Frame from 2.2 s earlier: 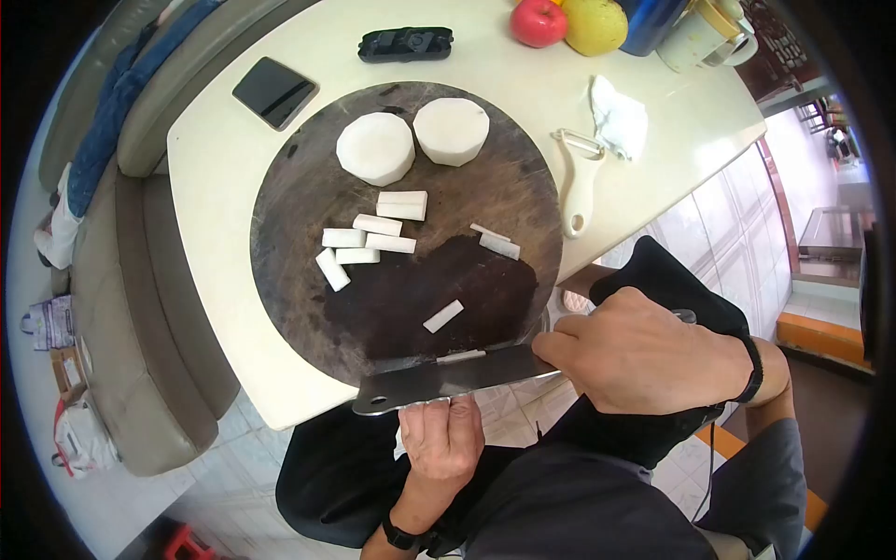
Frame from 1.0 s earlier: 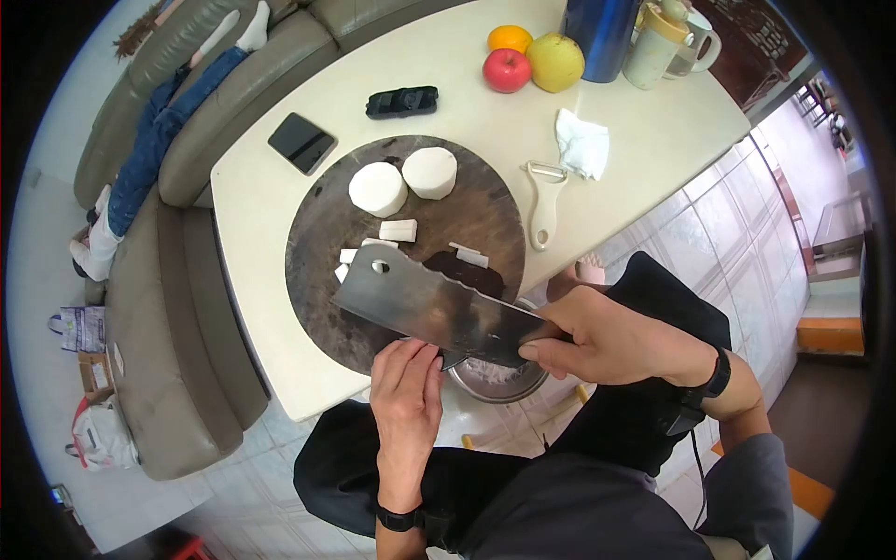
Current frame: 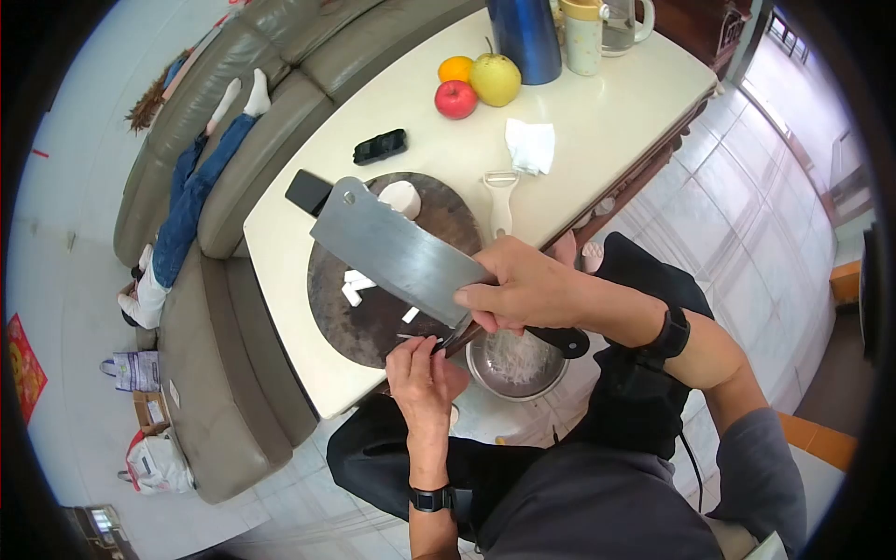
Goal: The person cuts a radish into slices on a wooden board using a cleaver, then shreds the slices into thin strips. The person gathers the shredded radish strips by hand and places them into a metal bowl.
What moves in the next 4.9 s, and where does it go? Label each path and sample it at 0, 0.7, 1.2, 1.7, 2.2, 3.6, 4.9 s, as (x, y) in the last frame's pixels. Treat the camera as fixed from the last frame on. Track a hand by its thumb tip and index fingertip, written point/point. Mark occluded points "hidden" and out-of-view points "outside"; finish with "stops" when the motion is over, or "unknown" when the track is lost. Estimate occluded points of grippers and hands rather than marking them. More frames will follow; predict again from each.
steel cleaver with black handle: (413, 263) (434, 255) (447, 259) (507, 340) (543, 309) (547, 304) (540, 305)
thin white radish slice: (435, 346) (415, 340) (469, 361) (482, 366) (495, 369) (503, 373) hidden
left hand: (441, 355)/(431, 341) (407, 348)/(410, 342) (465, 364)/(465, 344) (465, 370)/(476, 344) (491, 374)/(494, 357) (507, 375)/(504, 364) (415, 324)/(405, 310)
right hand: (471, 304)/(497, 322) (490, 295)/(508, 313) (509, 305)/(532, 325) (548, 381)/(558, 396) (566, 354)/(570, 366) stops

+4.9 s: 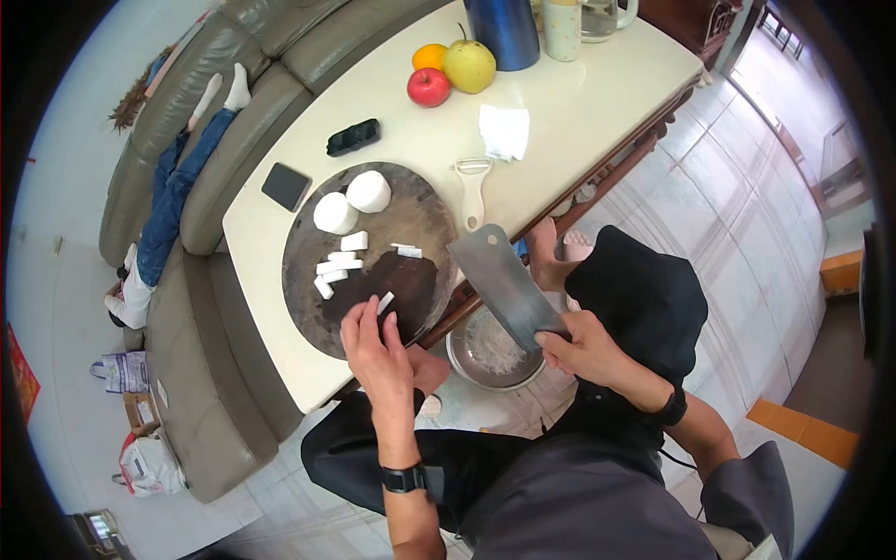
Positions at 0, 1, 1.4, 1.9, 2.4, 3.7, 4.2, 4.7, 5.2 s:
steel cleaver with black handle: (512, 294) (395, 328) (398, 327) (388, 323) (388, 328) (384, 327) (395, 325) (386, 319) (376, 253)
thin white radish slice: (384, 302) (403, 323) (407, 330) (408, 331) (408, 333) (412, 331) (415, 330) (406, 326) (414, 319)
left hand: (385, 316)/(374, 301) (411, 347)/(402, 331) (413, 354)/(406, 336) (411, 357)/(403, 332) (413, 353)/(407, 334) (410, 355)/(405, 336) (413, 353)/(406, 335) (412, 345)/(400, 329) (417, 341)/(401, 317)
right hand: (540, 338)/(552, 358) (467, 328)/(460, 310) (470, 326)/(454, 303) (452, 319)/(457, 305) (454, 325)/(456, 307) (451, 324)/(446, 308) (463, 319)/(459, 305) (453, 314)/(454, 305) (429, 292)/(455, 309)

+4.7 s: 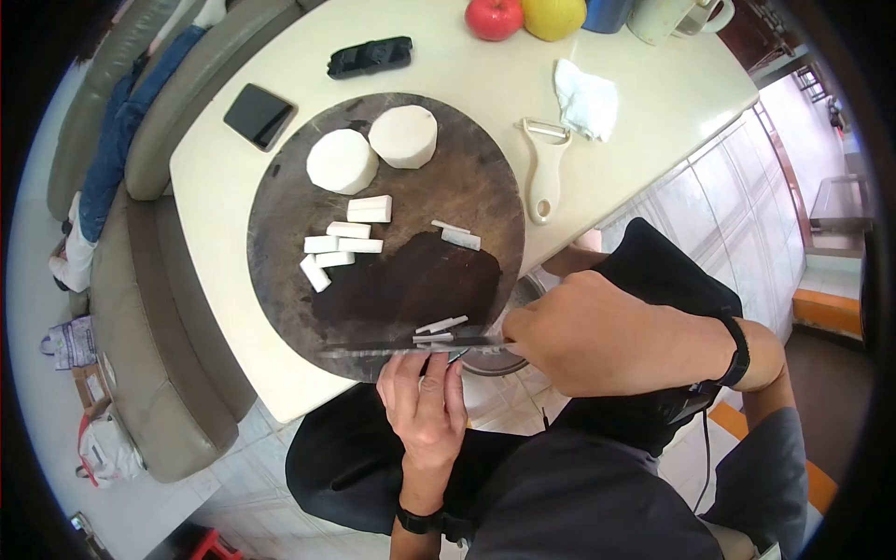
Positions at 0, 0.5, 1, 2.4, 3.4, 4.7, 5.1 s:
steel cleaver with black handle: (434, 347) (494, 285) (591, 274) (534, 280) (442, 361) (436, 362) (419, 366)
thin white radish slice: (437, 336) (461, 340) (509, 364) hidden hidden hidden hidden
thin white radish slice: (461, 239) hidden hidden (430, 327) (444, 332) (441, 335) (427, 337)
left hand: (450, 367)/(441, 350) (466, 369)/(452, 339) (504, 377)/(501, 367) (426, 348)/(436, 340) (429, 381)/(433, 354) stops
right hand: (538, 351)/(542, 339) (572, 359)/(590, 378) (634, 349)/(644, 378) (603, 344)/(613, 356) (551, 363)/(543, 344) (555, 372)/(544, 352) (529, 376)/(516, 359)

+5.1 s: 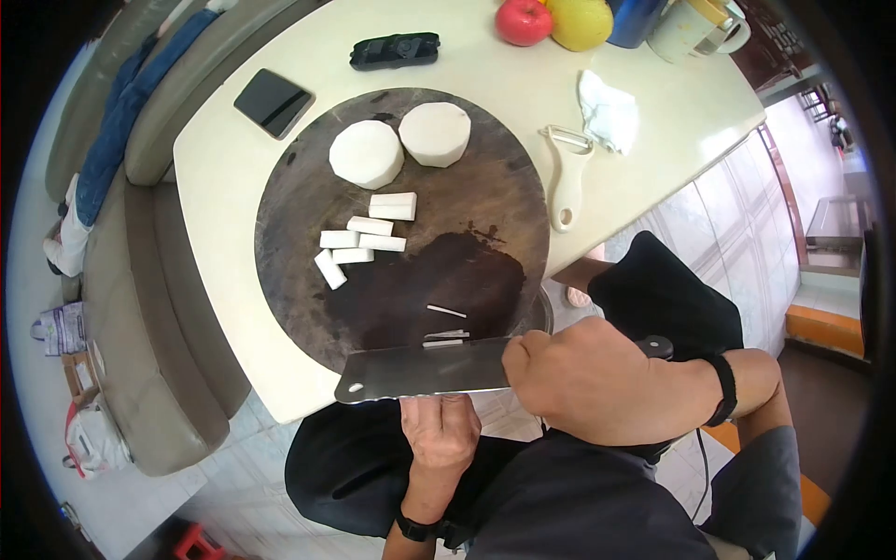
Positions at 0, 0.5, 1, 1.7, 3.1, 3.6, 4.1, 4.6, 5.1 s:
steel cleaver with black handle: (441, 370) (468, 361) (444, 368) (471, 311) (449, 318) (490, 356) (506, 290) (504, 400) (529, 409)
thin white radish slice: (444, 340) (455, 339) (447, 338) (456, 332) (456, 337) (453, 369) (450, 398) (445, 385) (460, 403)
left hand: (448, 388)/(453, 364) (446, 387)/(454, 358) (455, 386)/(456, 363) (454, 351)/(443, 320) (455, 353)/(440, 327) (398, 376)/(432, 350) (427, 406)/(437, 376) (420, 388)/(436, 371) (431, 404)/(445, 385)
right hand: (552, 382)/(541, 365) (582, 368)/(579, 351) (557, 379)/(550, 362) (583, 352)/(585, 339) (539, 342)/(545, 337) (560, 396)/(566, 407) (581, 331)/(597, 326) (603, 408)/(602, 397) (603, 422)/(609, 407)

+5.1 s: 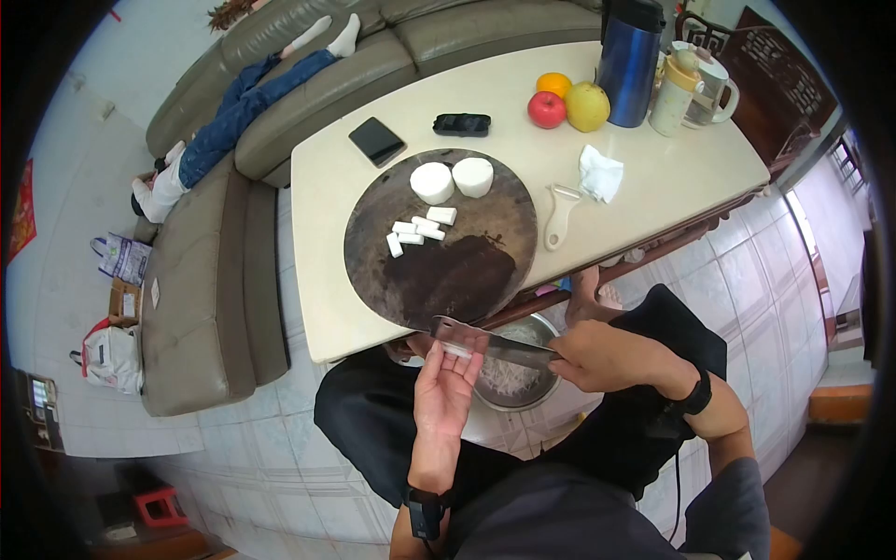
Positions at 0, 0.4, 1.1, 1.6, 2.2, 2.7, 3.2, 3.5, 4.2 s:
steel cleaver with black handle: (501, 347) (531, 308) (569, 230) (555, 221) (507, 252) (462, 301) (462, 301) (449, 296) (449, 295)
thin white radish slice: (456, 351) (474, 366) hidden hidden hidden hidden hidden hidden hidden
white radish block: (393, 245) (393, 245) (393, 245) (393, 245) (449, 302) (447, 302) (445, 309) stops
left hand: (435, 345)/(449, 334) (472, 363)/(473, 348) (491, 331)/(492, 324) (403, 251)/(386, 226) (467, 307)/(443, 295) (443, 326)/(449, 311) stops
right hand: (558, 368)/(568, 366) (574, 352)/(588, 371) (588, 284)/(588, 307) (572, 283)/(573, 301) (547, 307)/(555, 316) (531, 344)/(529, 326) (531, 335)/(534, 319) (517, 333)/(523, 319) (520, 333)/(524, 319)

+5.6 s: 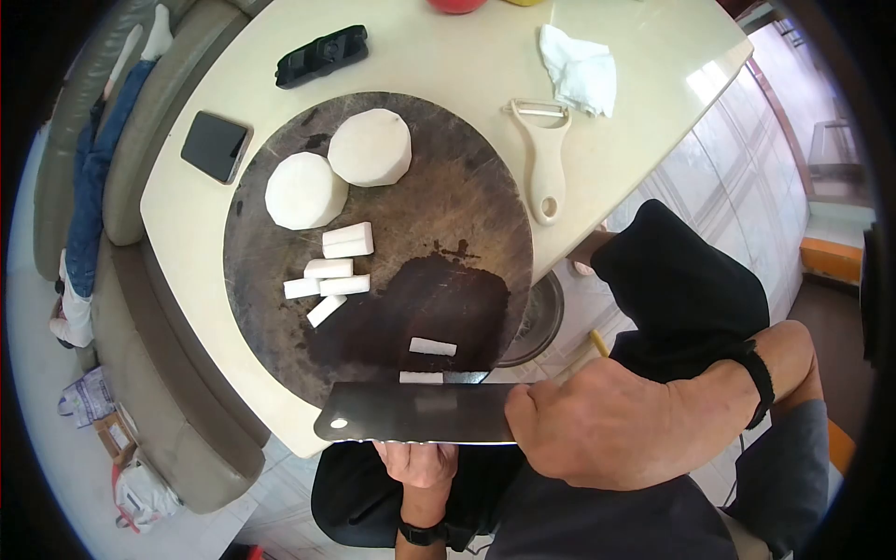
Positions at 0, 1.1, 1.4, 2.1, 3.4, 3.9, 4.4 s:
steel cleaver with black handle: (427, 413) (429, 414) (398, 408) (443, 416) (436, 417) (427, 414) (384, 407)
right hand: (552, 438)/(555, 416) (553, 438)/(557, 416) (515, 435)/(511, 411) (568, 441)/(572, 420) (569, 435)/(558, 412) (558, 433)/(548, 412) (506, 431)/(501, 416)

